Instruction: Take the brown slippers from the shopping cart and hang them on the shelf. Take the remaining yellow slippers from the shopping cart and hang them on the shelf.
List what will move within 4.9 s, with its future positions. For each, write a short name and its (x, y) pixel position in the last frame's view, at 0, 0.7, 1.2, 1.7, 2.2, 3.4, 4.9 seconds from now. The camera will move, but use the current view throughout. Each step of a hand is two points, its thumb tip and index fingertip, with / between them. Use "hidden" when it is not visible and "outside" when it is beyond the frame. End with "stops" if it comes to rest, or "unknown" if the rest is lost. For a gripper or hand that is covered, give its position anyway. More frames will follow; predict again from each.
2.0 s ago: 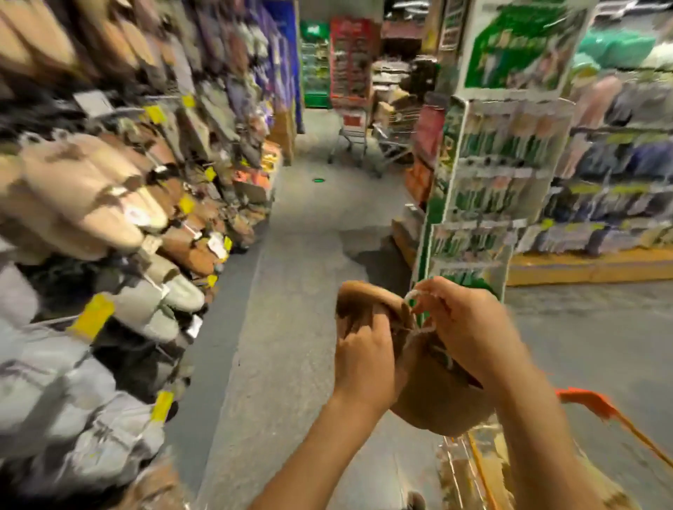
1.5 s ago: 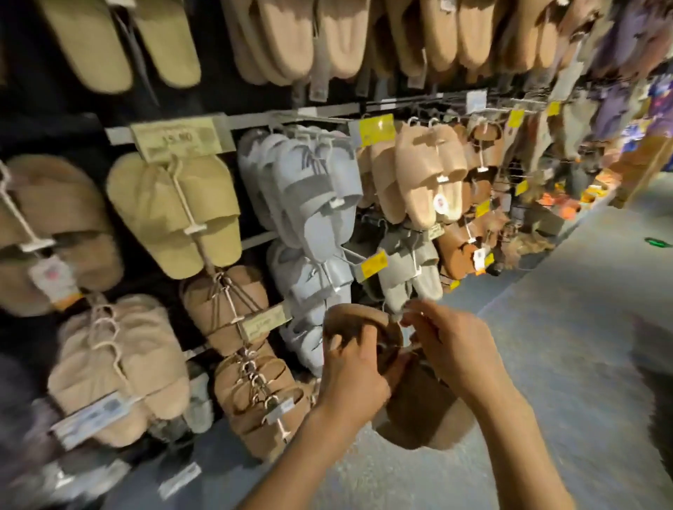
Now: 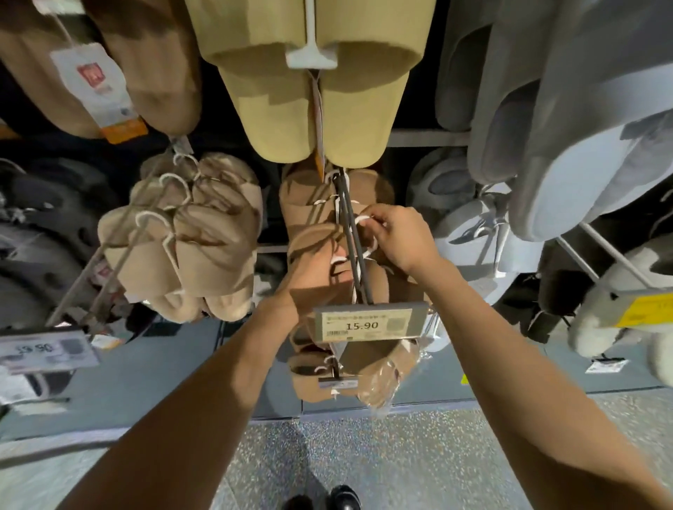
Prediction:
brown pair of slippers: (347, 276) (323, 263) (339, 254) hidden hidden hidden hidden
left hand: (353, 271)/(341, 251) (321, 247)/(314, 237) (304, 249)/(308, 235) unknown
right hand: (365, 218)/(360, 222) (341, 202)/(338, 208) (383, 216)/(378, 209) unknown

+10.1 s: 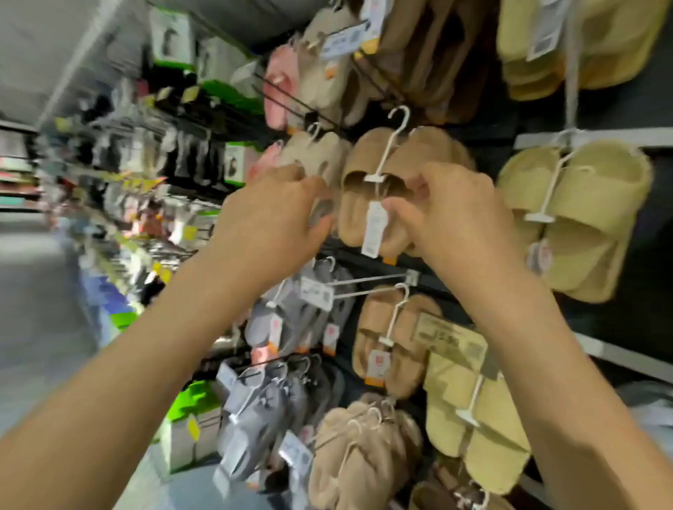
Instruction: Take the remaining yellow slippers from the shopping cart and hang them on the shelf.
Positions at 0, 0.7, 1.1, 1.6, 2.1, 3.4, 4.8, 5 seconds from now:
yellow pair of slippers: hidden hidden hidden hidden hidden hidden (437, 313) (479, 266)

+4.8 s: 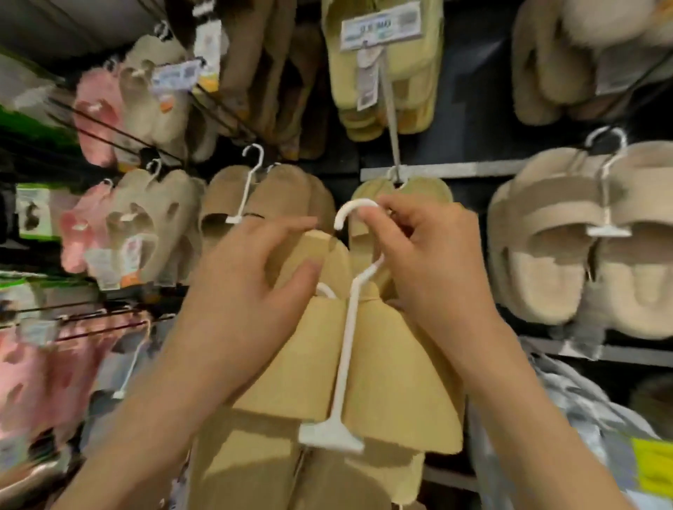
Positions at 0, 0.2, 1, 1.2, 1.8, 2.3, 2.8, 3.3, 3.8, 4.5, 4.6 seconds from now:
yellow pair of slippers: (331, 379) (359, 311) (373, 224) (366, 224) (394, 239) (373, 245) stops
left hand: (326, 246)/(332, 213) (354, 189)/(360, 154) (378, 151)/(365, 140) (366, 162)/(352, 149) (382, 193)/(358, 177) (374, 190)/(355, 153) (134, 322)/(74, 262) unknown
right hand: (362, 201)/(346, 208) (424, 144)/(418, 167) (413, 132)/(419, 147) (400, 134)/(404, 143) (402, 160)/(400, 153) (384, 188)/(396, 162) (157, 318)/(170, 256) unknown

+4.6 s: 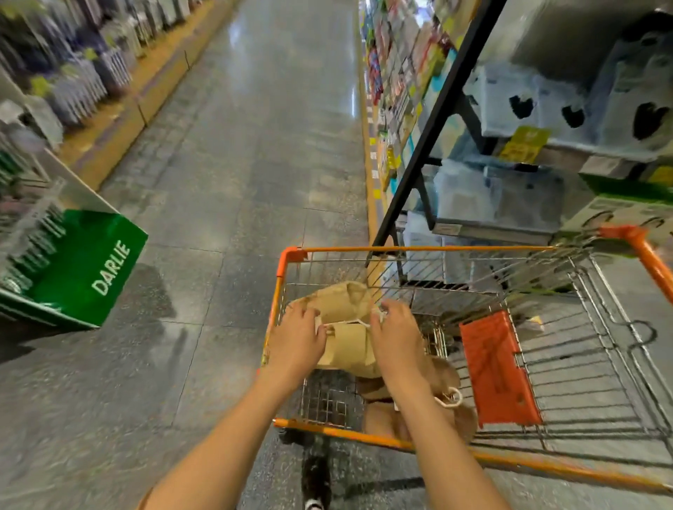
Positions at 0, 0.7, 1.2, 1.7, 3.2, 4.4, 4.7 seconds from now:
yellow pair of slippers: (342, 326) (334, 329) (336, 330) (401, 273) hidden hidden hidden
left hand: (321, 322)/(317, 311) (353, 318)/(332, 291) (366, 330)/(360, 297) (449, 267)/(433, 231) unknown
right hand: (375, 309)/(382, 299) (377, 308)/(384, 293) (377, 307)/(367, 306) (453, 236)/(441, 230) unknown

